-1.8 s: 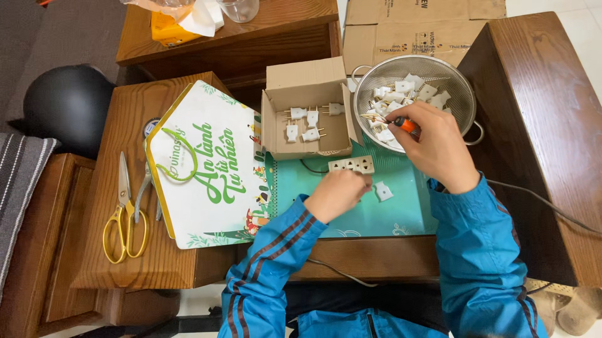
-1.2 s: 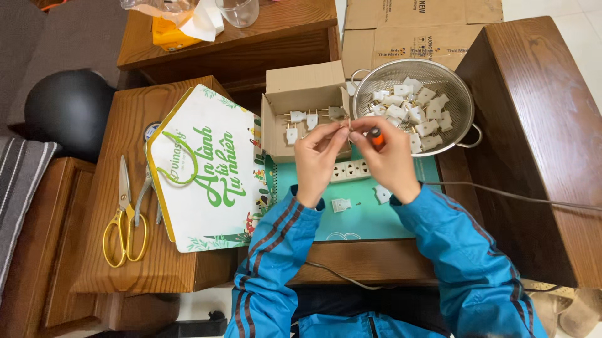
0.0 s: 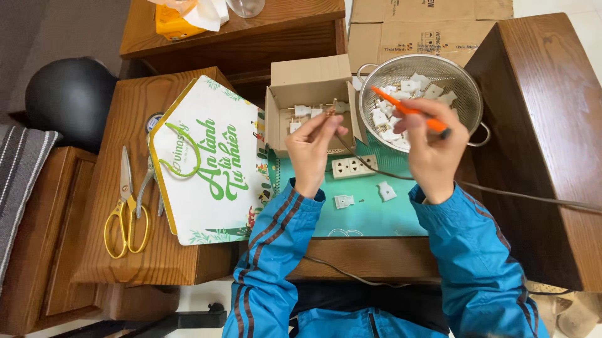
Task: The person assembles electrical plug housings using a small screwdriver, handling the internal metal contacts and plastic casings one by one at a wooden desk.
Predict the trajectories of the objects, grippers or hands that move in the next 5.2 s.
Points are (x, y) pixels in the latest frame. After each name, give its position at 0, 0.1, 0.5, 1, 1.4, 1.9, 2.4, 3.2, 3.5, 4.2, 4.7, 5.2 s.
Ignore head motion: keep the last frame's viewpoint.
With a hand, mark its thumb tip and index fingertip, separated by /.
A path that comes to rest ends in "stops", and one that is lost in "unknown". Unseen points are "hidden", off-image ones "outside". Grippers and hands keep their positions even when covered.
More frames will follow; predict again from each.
orange screwdriver: (408, 111) (397, 111) (398, 101) (391, 110) (373, 135) (371, 134) (369, 129) (376, 123) (374, 124) (377, 121) stops
brass plug contacts: (332, 109) (335, 110) (337, 111) (318, 108) (321, 108) (322, 108) (324, 107) (326, 110) (327, 109) (326, 110) stops
brown electrical cable: (470, 186) (470, 188) (469, 179) (465, 172) (465, 174) (465, 174) (466, 178) (467, 177) (468, 177) (468, 177) (485, 187) (483, 185)
right hand: (409, 110)/(401, 102) (394, 114)/(391, 102) (395, 113)/(387, 102) (411, 119)/(387, 100) (377, 137)/(372, 131) (373, 135)/(368, 130) (372, 131)/(365, 128) (384, 121)/(388, 116) (385, 121)/(385, 119) (393, 117)/(391, 116) (391, 119)/(391, 118) (396, 123)/(403, 111)

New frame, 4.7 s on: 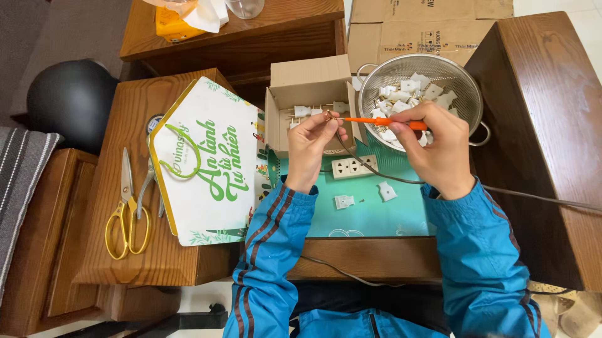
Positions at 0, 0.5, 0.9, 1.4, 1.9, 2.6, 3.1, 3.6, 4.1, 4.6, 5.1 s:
orange screwdriver: (384, 121) (381, 123) (389, 123) (389, 124) (391, 124) (417, 133) (360, 151) (356, 156) (415, 142) (395, 134) (393, 134)
brown electrical cable: (485, 187) (484, 186) (482, 183) (480, 183) (480, 183) (475, 180) (465, 172) (464, 183) (477, 185) (473, 187) (473, 188)
right hand: (391, 119)/(391, 118) (396, 123)/(404, 111) (402, 119)/(413, 108) (403, 122)/(413, 114) (402, 119)/(415, 109) (425, 118)/(424, 124) (356, 151)/(360, 151) (351, 157)/(350, 152) (418, 153)/(408, 118) (399, 128)/(398, 127) (403, 127)/(399, 128)

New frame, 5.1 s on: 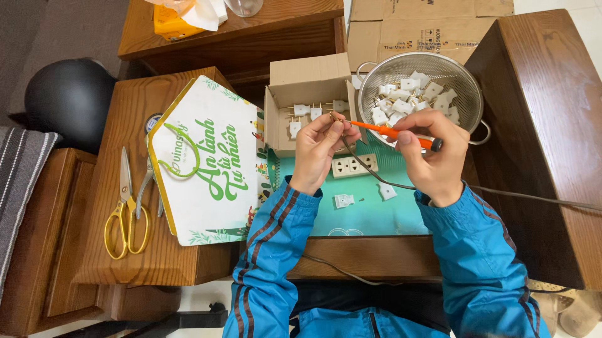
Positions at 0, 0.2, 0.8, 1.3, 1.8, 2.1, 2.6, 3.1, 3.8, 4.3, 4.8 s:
orange screwdriver: (393, 133) (390, 135) (390, 128) (391, 126) (392, 126) (392, 124) (392, 122) (388, 123) (388, 122) (403, 119) (387, 140)
brass plug contacts: (335, 115) (335, 115) (338, 117) (340, 118) (339, 118) (338, 117) (336, 115) (334, 115) (334, 114) (353, 125) (362, 130)
brown electrical cable: (473, 187) (475, 188) (495, 193) (497, 194) (495, 193) (492, 192) (491, 189) (495, 190) (485, 188) (478, 185) (472, 188)
left hand: (340, 124)/(344, 117) (340, 124)/(345, 117) (343, 124)/(347, 117) (344, 125)/(347, 119) (343, 124)/(346, 119) (342, 123)/(345, 117) (339, 123)/(342, 116) (337, 123)/(340, 116) (338, 121)/(340, 114) (360, 133)/(359, 124) (365, 137)/(365, 128)
right hand: (403, 126)/(399, 127) (397, 129)/(396, 130) (394, 127)/(399, 126) (396, 126)/(408, 123) (401, 121)/(408, 120) (402, 119)/(411, 122) (404, 120)/(410, 110) (399, 124)/(403, 114) (396, 123)/(402, 116) (390, 120)/(383, 114) (363, 130)/(362, 124)

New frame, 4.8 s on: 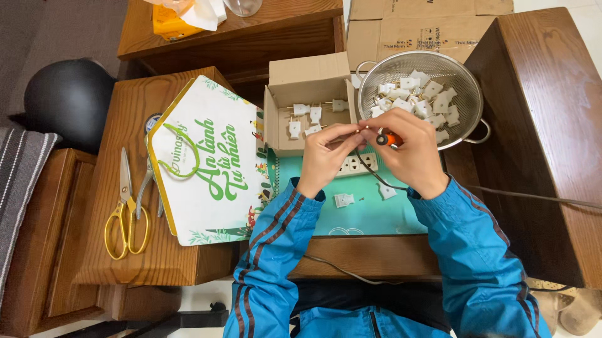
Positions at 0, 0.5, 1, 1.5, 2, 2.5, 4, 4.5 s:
orange screwdriver: (387, 139) (407, 128) (397, 133) (391, 132) (418, 123) (384, 134) (376, 131) (379, 130)
brass plug contacts: (361, 130) (361, 132) (364, 132) (367, 136) (331, 108) stops
brown electrical cable: (472, 187) (481, 189) (475, 184) (481, 191) (482, 178) (471, 177) (474, 178) (481, 179)
left hand: (364, 136)/(364, 127) (361, 140)/(369, 110) (363, 135)/(366, 126) (371, 143)/(372, 136) (335, 118)/(334, 108) (337, 120)/(335, 114) (327, 115)/(332, 110) (329, 117)/(334, 112)
right hand: (363, 129)/(362, 123) (386, 114)/(381, 110) (374, 125)/(367, 121) (371, 129)/(362, 122) (429, 111)/(408, 107) (379, 131)/(381, 128) (374, 132)/(370, 130) (378, 134)/(377, 123)

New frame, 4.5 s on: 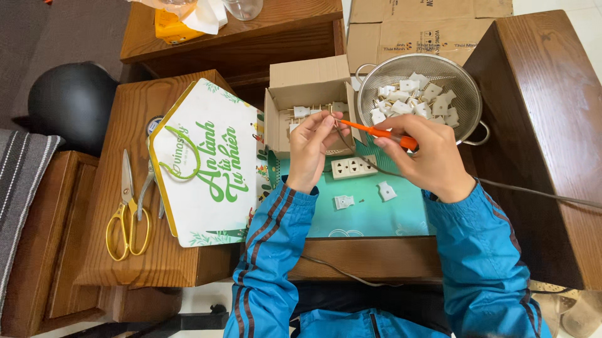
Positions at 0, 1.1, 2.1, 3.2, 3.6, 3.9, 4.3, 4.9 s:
orange screwdriver: (378, 132) (379, 128) (373, 126) (376, 125) (376, 125) (378, 128) (385, 120) (383, 130)
brown electrical cable: (481, 180) (478, 181) (471, 177) (473, 178) (473, 179) (480, 183) (490, 194) (490, 194)
right hand: (378, 136)/(376, 125) (385, 127)/(384, 121) (376, 127)/(372, 122) (387, 126)/(389, 115) (389, 125)/(390, 115) (381, 131)/(386, 124) (388, 121)/(394, 116) (390, 127)/(396, 125)

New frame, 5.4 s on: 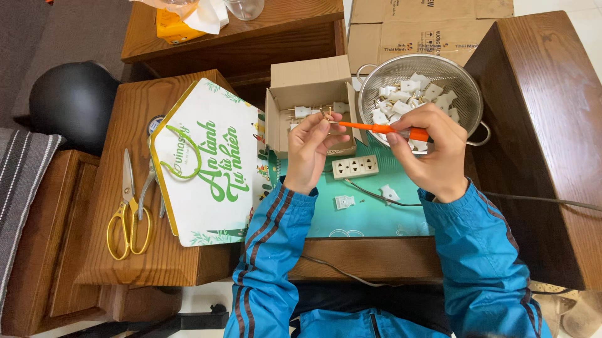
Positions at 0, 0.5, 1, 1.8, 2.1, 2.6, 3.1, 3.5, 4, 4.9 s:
orange screwdriver: (382, 129) (381, 126) (383, 129) (380, 127) (382, 126) (377, 124) (376, 126) (377, 125) (403, 125) (388, 140)
brass plug contacts: (326, 114) (327, 113) (328, 113) (327, 112) (328, 112) (323, 111) (324, 111) (324, 111) (332, 115) (355, 135)
left hand: (325, 123)/(333, 118) (326, 122)/(334, 117) (328, 123)/(335, 116) (327, 122)/(330, 113) (328, 123)/(332, 114) (323, 122)/(326, 111) (326, 122)/(328, 111) (326, 122)/(329, 112) (332, 124)/(337, 116) (352, 139)/(355, 133)
right hand: (391, 128)/(396, 127) (391, 126)/(395, 125) (390, 132)/(394, 126) (392, 126)/(395, 122) (394, 124)/(396, 121) (382, 130)/(391, 117) (383, 127)/(388, 121) (382, 127)/(386, 120) (400, 110)/(407, 114) (365, 133)/(364, 135)

